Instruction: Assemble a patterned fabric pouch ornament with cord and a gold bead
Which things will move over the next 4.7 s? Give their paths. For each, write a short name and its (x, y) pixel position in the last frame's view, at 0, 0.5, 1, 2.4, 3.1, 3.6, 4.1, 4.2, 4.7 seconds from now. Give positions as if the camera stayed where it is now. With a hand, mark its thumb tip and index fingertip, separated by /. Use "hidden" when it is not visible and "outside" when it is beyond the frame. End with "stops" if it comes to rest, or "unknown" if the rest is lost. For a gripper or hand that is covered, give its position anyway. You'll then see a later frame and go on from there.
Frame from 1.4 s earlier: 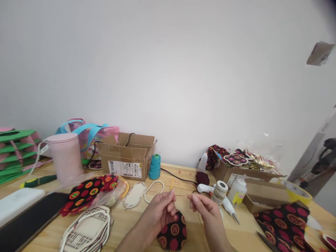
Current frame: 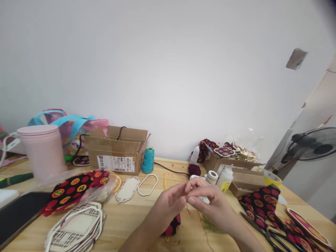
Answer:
thin orange thread: (186, 202) (207, 203) (252, 189) (210, 223) (220, 217) (218, 215) (215, 209) (214, 211) (213, 214)
left hand: (188, 198)/(194, 185) (187, 209)/(186, 225) (160, 176)/(162, 189) (191, 215)/(196, 234) (185, 200)/(187, 215) (184, 202)/(186, 218) (180, 192)/(179, 195) (177, 190)/(177, 192) (175, 186)/(175, 192)
right hand: (188, 198)/(185, 205) (251, 186)/(254, 187) outside (226, 211)/(226, 221) (260, 227)/(255, 230) (263, 223)/(259, 221) (269, 229)/(264, 226) (268, 229)/(263, 227) (267, 230)/(260, 225)

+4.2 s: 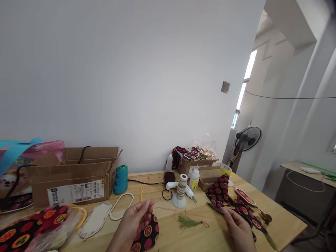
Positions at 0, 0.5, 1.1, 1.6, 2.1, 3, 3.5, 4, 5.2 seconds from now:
thin orange thread: (186, 210) (186, 213) (202, 223) (202, 228) (200, 228) (191, 217) (190, 208) (190, 209) (191, 233)
left hand: (153, 202)/(154, 204) (152, 198)/(152, 204) (133, 198)/(135, 205) (155, 202)/(156, 203) (157, 218)/(160, 216) (155, 207)/(156, 211) (154, 203)/(154, 206) (151, 201)/(151, 204) (147, 228)/(148, 229)
right hand: (222, 209)/(220, 209) (221, 210)/(218, 209) (222, 210)/(220, 209) (221, 210)/(218, 209) (221, 210)/(219, 209) (223, 208)/(220, 211) (226, 207)/(228, 217) (229, 208)/(230, 219) (235, 206)/(235, 222)

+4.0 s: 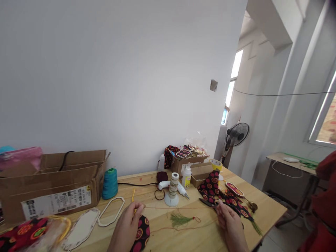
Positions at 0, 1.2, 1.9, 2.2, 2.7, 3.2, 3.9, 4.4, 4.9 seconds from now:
thin orange thread: (181, 207) (183, 230) (185, 221) (185, 218) (183, 212) (182, 212) (180, 235) (174, 230) (168, 226)
left hand: (142, 203)/(142, 206) (138, 232)/(139, 233) (148, 206)/(147, 213) (146, 203)/(144, 207) (143, 200)/(140, 203) (140, 200)/(138, 200) (154, 208)/(151, 214) unknown
right hand: (218, 202)/(220, 212) (224, 200)/(224, 215) (224, 201)/(225, 215) (224, 200)/(225, 215) (221, 201)/(224, 216) (221, 201)/(224, 216) (203, 203)/(208, 220) (160, 226)/(165, 233) unknown

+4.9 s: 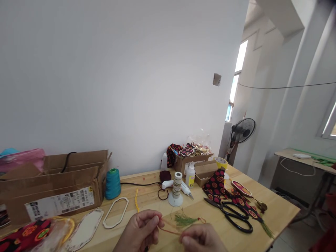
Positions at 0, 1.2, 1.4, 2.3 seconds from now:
thin orange thread: (171, 230) (183, 221) (176, 224) (195, 212)
left hand: (161, 215)/(161, 215) (168, 226)/(170, 209) (171, 233)/(172, 233) (162, 221)/(158, 229)

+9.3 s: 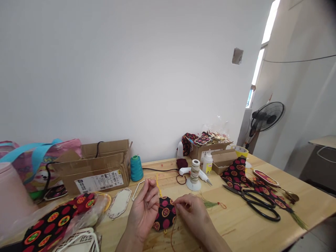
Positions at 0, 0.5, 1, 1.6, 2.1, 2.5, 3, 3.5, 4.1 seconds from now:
thin orange thread: (174, 224) (174, 225) (206, 198) (225, 166) (236, 123) (223, 156) (222, 186) (220, 186) (203, 185)
left hand: (148, 182)/(149, 182) (151, 184)/(152, 180) (160, 185)/(163, 184) (163, 185)/(165, 187) (162, 187)/(164, 186) stops
right hand: (179, 203)/(174, 203) (178, 210)/(173, 215) (246, 149)/(244, 151) (243, 120)/(242, 122) (240, 101)/(239, 104) (225, 131)/(228, 136) (245, 160)/(248, 163) (248, 164)/(250, 167) (219, 160)/(215, 159)

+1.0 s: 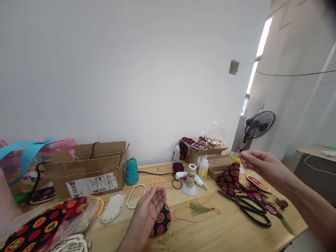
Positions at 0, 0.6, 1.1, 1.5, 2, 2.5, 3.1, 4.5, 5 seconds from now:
thin orange thread: (202, 203) (221, 172) (232, 130) (219, 162) (217, 191) (215, 192) (199, 190) (190, 179) hidden
dark red yarn ball: (178, 168) (178, 168) (178, 168) (178, 168) (178, 168) (178, 168) (178, 168) (178, 168) (169, 172)
right hand: (241, 156)/(239, 158) (239, 128)/(238, 130) (236, 110)/(235, 113) (221, 137)/(224, 142) (240, 166)/(242, 169) (242, 170)/(244, 173) (215, 165)/(211, 164) (192, 169)/(189, 161) (171, 166)/(173, 164)

